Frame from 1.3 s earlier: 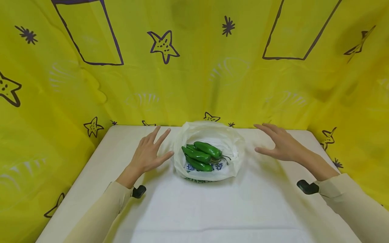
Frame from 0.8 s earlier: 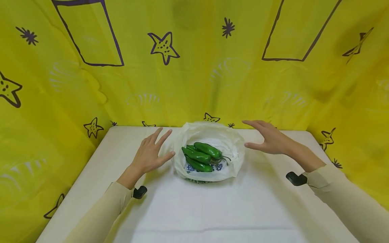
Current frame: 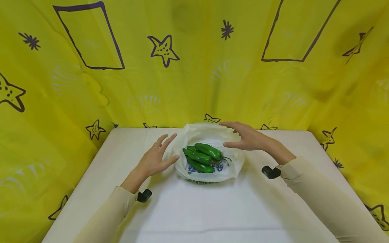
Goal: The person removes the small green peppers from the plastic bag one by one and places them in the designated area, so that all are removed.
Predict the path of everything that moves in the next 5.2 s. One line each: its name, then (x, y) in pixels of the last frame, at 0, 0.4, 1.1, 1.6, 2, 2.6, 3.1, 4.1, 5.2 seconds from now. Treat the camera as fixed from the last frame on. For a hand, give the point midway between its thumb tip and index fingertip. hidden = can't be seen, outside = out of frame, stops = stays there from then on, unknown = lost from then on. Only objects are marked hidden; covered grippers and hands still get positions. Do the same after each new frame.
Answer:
small green pepper: (209, 151) (209, 151) (209, 151) (207, 150) (207, 149) (208, 150) (208, 146) (218, 134) (244, 131)
left hand: (180, 146) (182, 148) (184, 151) stops
right hand: (226, 134) (213, 139) (209, 146) (209, 151) (209, 151) (209, 151) (208, 147) (218, 134) (246, 131)

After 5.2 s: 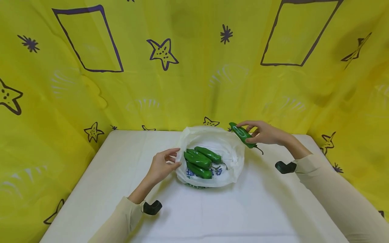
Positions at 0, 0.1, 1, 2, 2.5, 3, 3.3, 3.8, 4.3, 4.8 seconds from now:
small green pepper: (243, 135) (245, 135) (258, 139) (258, 148) (258, 148) (258, 148) (259, 149) stops
right hand: (245, 135) (247, 135) (262, 141) (262, 147) (261, 147) (261, 148) (261, 147) (262, 148) (263, 148) (265, 145)

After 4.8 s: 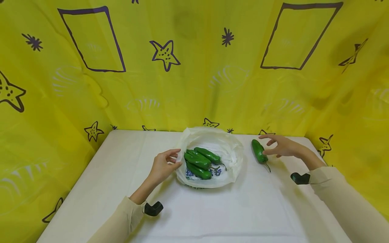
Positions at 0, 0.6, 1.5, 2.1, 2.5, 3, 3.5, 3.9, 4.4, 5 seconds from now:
right hand: (264, 146) (261, 140) (245, 135) (230, 135) (218, 140) (205, 146) (196, 154) (195, 161) stops

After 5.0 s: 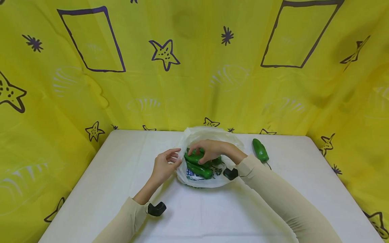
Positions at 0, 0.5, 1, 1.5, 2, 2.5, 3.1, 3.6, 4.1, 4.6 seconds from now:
slender green pepper: (198, 159) (198, 158) (200, 153) (206, 146) (213, 135) (226, 127) (243, 124) (257, 127) (268, 133) (272, 141)
right hand: (197, 160) (198, 159) (204, 154) (209, 146) (216, 135) (230, 127) (246, 123) (260, 125) (270, 131) (275, 139)

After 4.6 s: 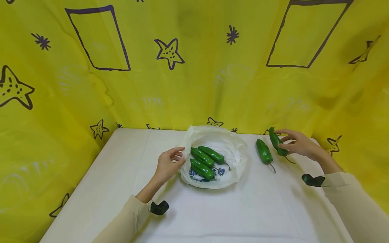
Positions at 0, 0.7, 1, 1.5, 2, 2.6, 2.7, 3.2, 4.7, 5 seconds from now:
slender green pepper: (277, 142) (276, 151) stops
right hand: (280, 140) (279, 149) (279, 150) (278, 150) (280, 149) (282, 148) (282, 147) (277, 140) (241, 124) (231, 126)

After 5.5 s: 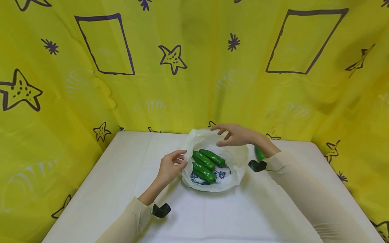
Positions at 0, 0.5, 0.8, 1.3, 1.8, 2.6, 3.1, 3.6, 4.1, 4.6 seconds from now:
small green pepper: (213, 157) (213, 157) (213, 157) (213, 159) (213, 159) (213, 159) (213, 155) (212, 151) (213, 145) (215, 142)
right hand: (218, 138) (210, 146) (209, 150) (211, 156) (211, 157) (211, 157) (211, 153) (211, 150) (212, 144) (215, 140)

